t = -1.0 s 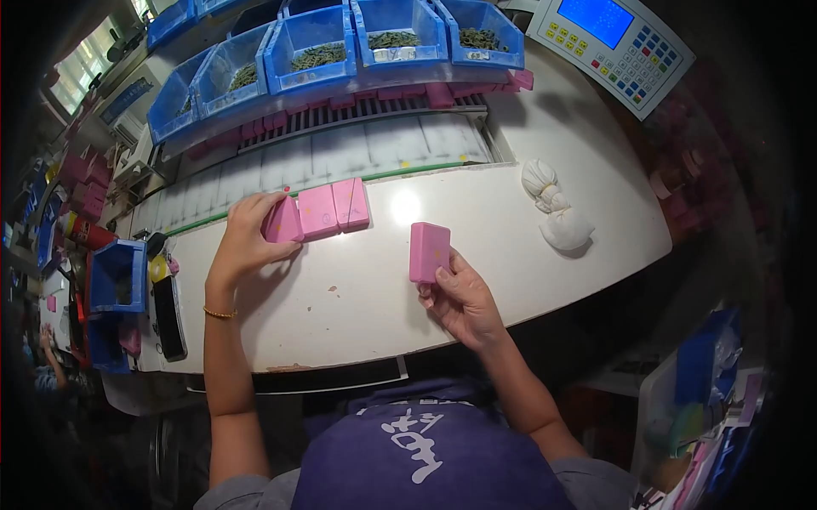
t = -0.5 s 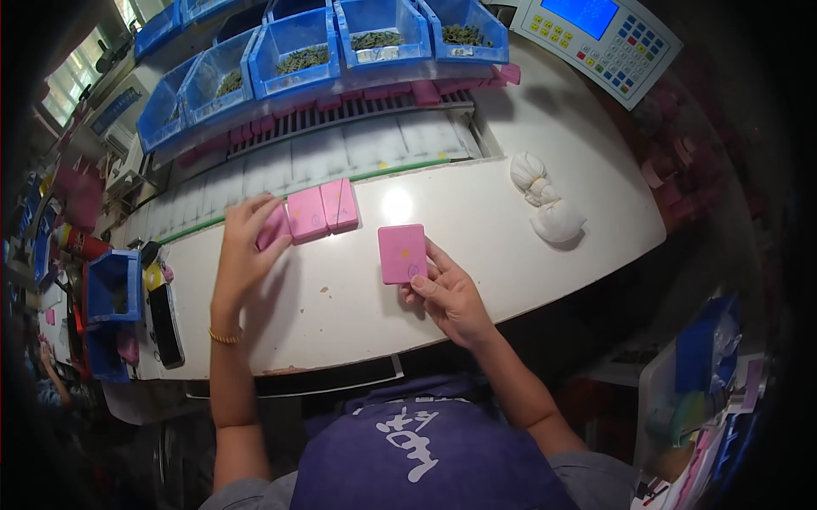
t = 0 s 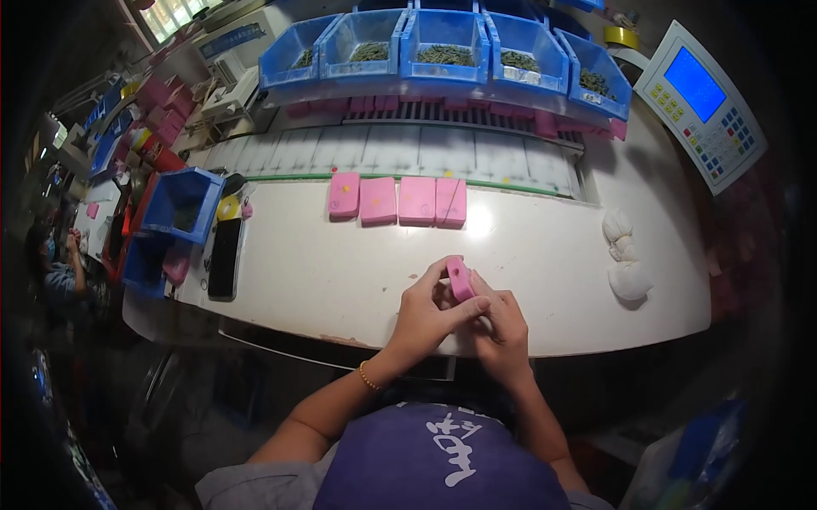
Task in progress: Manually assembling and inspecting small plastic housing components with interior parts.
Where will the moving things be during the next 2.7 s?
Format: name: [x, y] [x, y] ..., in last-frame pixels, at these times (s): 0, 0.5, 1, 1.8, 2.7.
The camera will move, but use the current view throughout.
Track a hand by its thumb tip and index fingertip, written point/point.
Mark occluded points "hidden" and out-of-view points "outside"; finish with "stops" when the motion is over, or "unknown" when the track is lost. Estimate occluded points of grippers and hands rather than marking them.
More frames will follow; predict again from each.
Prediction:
pink plastic housing: [460, 279] [449, 291] [460, 309] [464, 310] [469, 313]
left hand: [483, 303]/[463, 265] [471, 317]/[452, 265] [475, 333]/[463, 282] [473, 330]/[465, 282] [463, 332]/[473, 284]
right hand: [472, 322]/[474, 277] [479, 314]/[475, 280] [452, 338]/[467, 281] [468, 316]/[464, 284] [485, 324]/[482, 316]

